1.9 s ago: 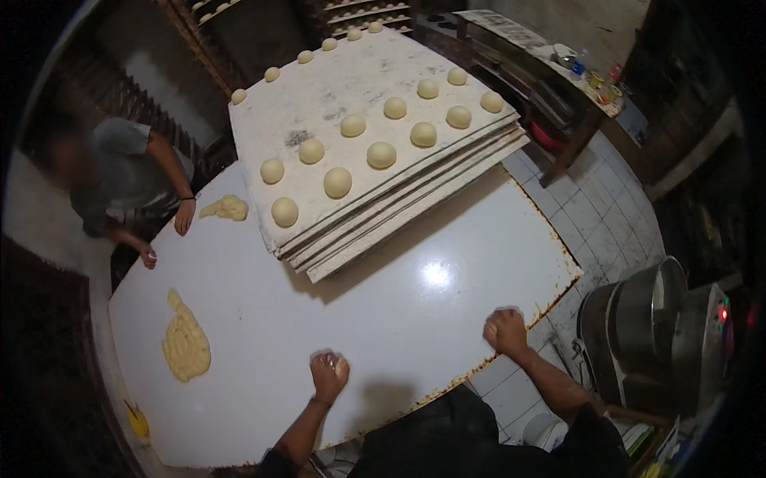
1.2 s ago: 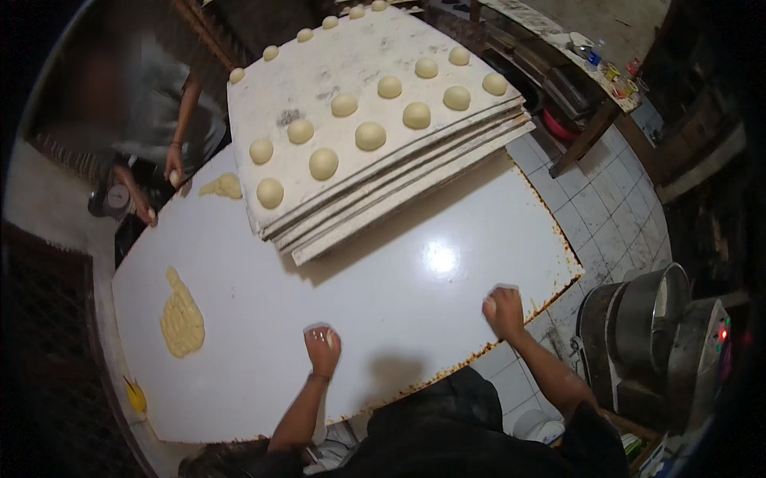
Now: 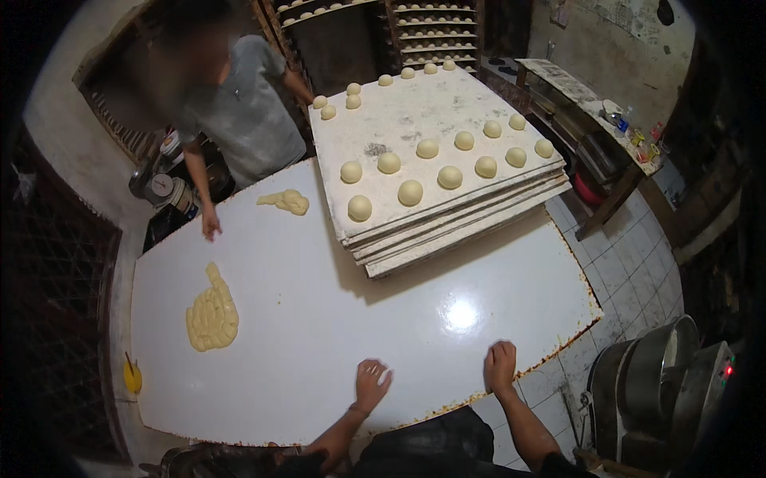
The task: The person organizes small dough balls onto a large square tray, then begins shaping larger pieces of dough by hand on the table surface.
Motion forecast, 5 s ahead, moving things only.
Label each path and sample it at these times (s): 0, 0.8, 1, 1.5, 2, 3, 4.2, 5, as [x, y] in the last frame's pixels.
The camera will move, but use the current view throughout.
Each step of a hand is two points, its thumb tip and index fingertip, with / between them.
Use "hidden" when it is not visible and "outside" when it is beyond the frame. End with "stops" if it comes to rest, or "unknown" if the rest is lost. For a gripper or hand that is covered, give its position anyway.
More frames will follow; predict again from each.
small dough ball: hidden [517, 345] [515, 249] [365, 130] stops
small dough ball: hidden [340, 351] [369, 364] [329, 372] [344, 134] [337, 137] stops
left hand: [383, 366]/[379, 364] [352, 346]/[350, 346] [369, 355]/[366, 357] [331, 358]/[330, 354] [352, 141]/[344, 128] [262, 416]/[260, 408] [381, 356]/[370, 344] [383, 346]/[381, 345]
right hand: [497, 348]/[499, 346] [511, 343]/[516, 335] [518, 254]/[509, 240] [367, 134]/[365, 119] [533, 218]/[531, 209] [244, 307]/[258, 299] [531, 352]/[540, 343] [487, 334]/[489, 332]

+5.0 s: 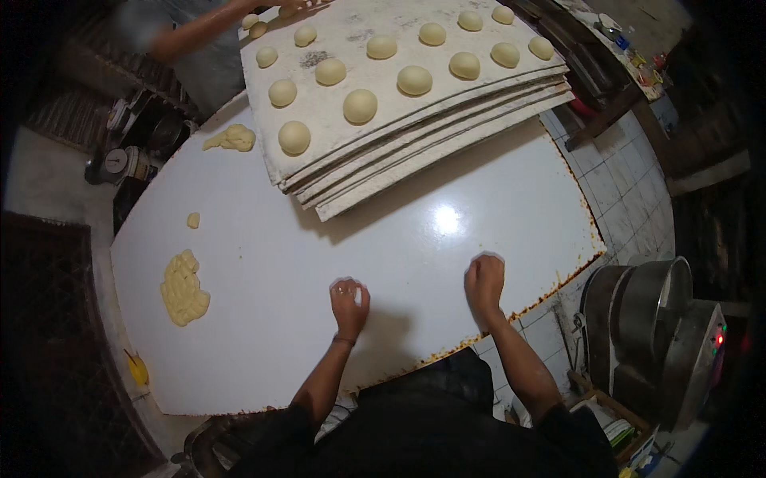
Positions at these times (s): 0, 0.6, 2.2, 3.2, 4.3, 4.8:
small dough ball: hidden hidden [497, 82] [398, 2] stops
small dough ball: [357, 295] [318, 278] [303, 319] [352, 14] stops
small dough ball: hidden hidden hidden hidden [242, 305] [539, 328]
small dough ball: hidden hidden hidden hidden [243, 316] [365, 358]
left hand: [359, 287]/[356, 286] [324, 271]/[323, 273] [303, 313]/[299, 311] [329, 123]/[322, 97] [272, 367]/[279, 359] [368, 361]/[360, 347]
right hand: [474, 266]/[477, 264] [497, 251]/[499, 252] [508, 84]/[486, 67] [482, 300]/[477, 294] [243, 312]/[243, 303] [532, 331]/[526, 317]

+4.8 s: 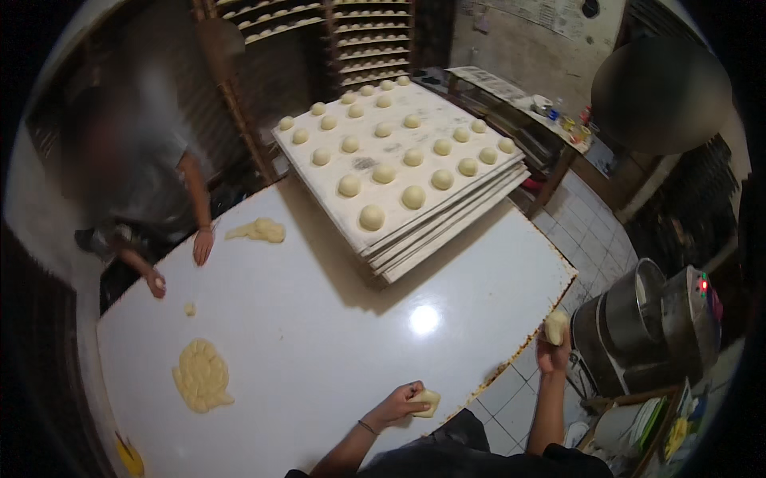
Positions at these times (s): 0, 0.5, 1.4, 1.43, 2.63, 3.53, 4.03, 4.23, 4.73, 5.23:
small dough ball: [555, 326] [514, 332] hidden hidden hidden [511, 326] [513, 132] [462, 100] [452, 110] [452, 110]
small dough ball: [425, 403] [391, 358] [429, 370] [414, 365] [415, 359] [363, 357] [344, 369] [376, 192] [442, 111] [449, 109]
left hand: [429, 404]/[417, 396] [406, 357]/[399, 359] [422, 359]/[420, 361] [417, 365]/[415, 367] [405, 349]/[406, 352] [367, 360]/[366, 360] [326, 375]/[320, 368] [379, 191]/[367, 185] [443, 101]/[433, 92] [455, 307]/[441, 295]
right hand: [551, 330]/[543, 324] [506, 328]/[509, 322] [497, 322]/[499, 320] [500, 328]/[503, 327] [486, 321]/[486, 318] [516, 320]/[512, 318] [514, 137]/[507, 126] [458, 106]/[455, 95] [549, 188]/[543, 193] [477, 316]/[473, 315]

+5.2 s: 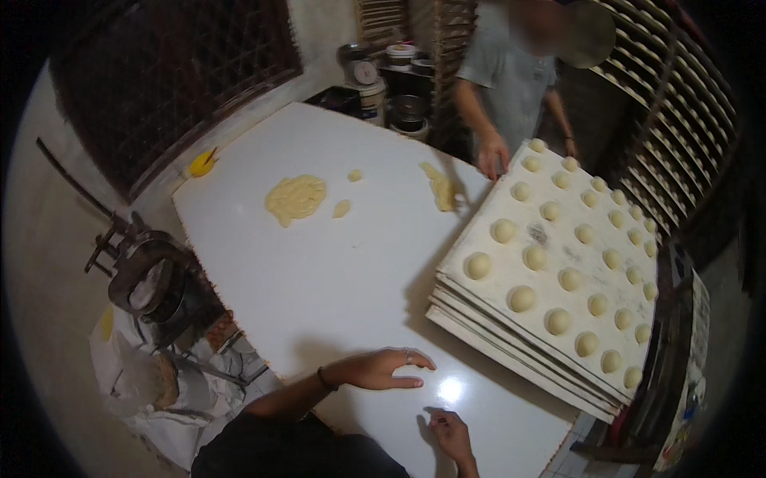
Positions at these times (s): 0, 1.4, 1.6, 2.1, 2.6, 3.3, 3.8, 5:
clump of cut dough: hidden [329, 266] [330, 276] [299, 249] [312, 225] stops
left hand: [420, 385]/[432, 370] [299, 307]/[306, 307] [302, 306]/[309, 301] [275, 295]/[283, 297] [250, 257]/[252, 255] [256, 223]/[254, 216] stops
right hand: [434, 421]/[436, 417] [327, 268]/[337, 270] [332, 283]/[336, 283] [296, 254]/[318, 237] [331, 245]/[342, 233] [322, 215]/[336, 208] [319, 191]/[335, 184] [295, 178]/[310, 196]

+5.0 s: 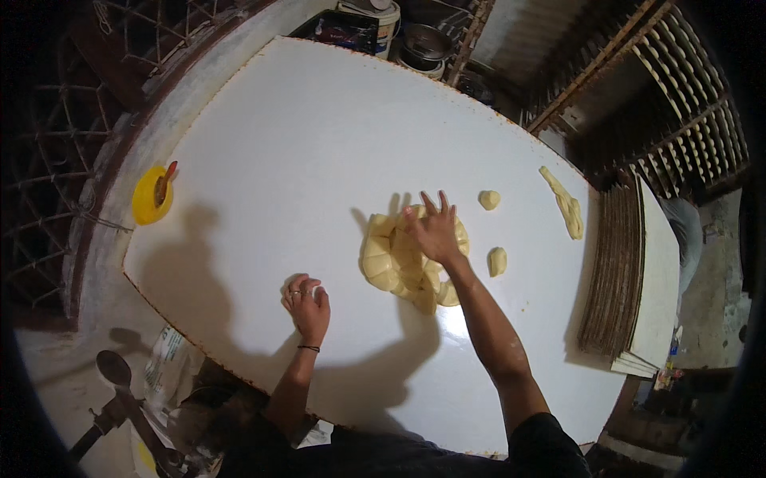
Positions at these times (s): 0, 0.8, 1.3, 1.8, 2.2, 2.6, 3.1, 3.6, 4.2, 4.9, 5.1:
left hand: [319, 291]/[317, 285] [322, 285]/[320, 279] [320, 286]/[317, 279] [315, 292]/[313, 286] [315, 292]/[314, 285] [319, 284]/[317, 279] [320, 284]/[317, 279] [322, 285]/[319, 279] [311, 284]/[310, 279] stops
right hand: [403, 215]/[412, 229] [411, 255]/[419, 267] [464, 270]/[468, 260] [516, 190]/[536, 180] [464, 272]/[479, 257] [396, 308]/[416, 287] [365, 295]/[384, 274] [359, 254]/[378, 241] [412, 289]/[433, 263] [469, 351]/[493, 339] [471, 353]/[493, 340]

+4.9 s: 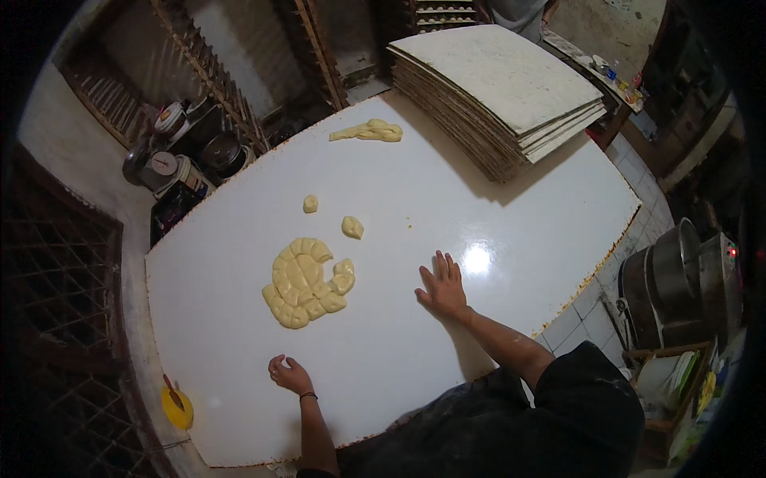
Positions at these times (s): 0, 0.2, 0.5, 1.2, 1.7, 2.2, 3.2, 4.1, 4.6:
oval dough piece: [352, 226] [352, 226] [352, 226] [352, 226] [352, 226] [352, 226] [352, 226] [351, 228] [351, 262]
left hand: [286, 361]/[282, 359] [289, 361]/[284, 358] [289, 361]/[283, 358] [297, 349]/[274, 354] [300, 347]/[285, 351] [301, 350]/[286, 352] [297, 353]/[282, 354] [300, 359]/[284, 359] [359, 279]/[351, 275]
right hand: [419, 293]/[425, 266] [420, 292]/[425, 267] [420, 292]/[425, 268] [429, 288]/[433, 264] [423, 286]/[430, 260] [424, 288]/[430, 263] [423, 292]/[428, 267] [357, 241]/[349, 218] [358, 270]/[346, 253]

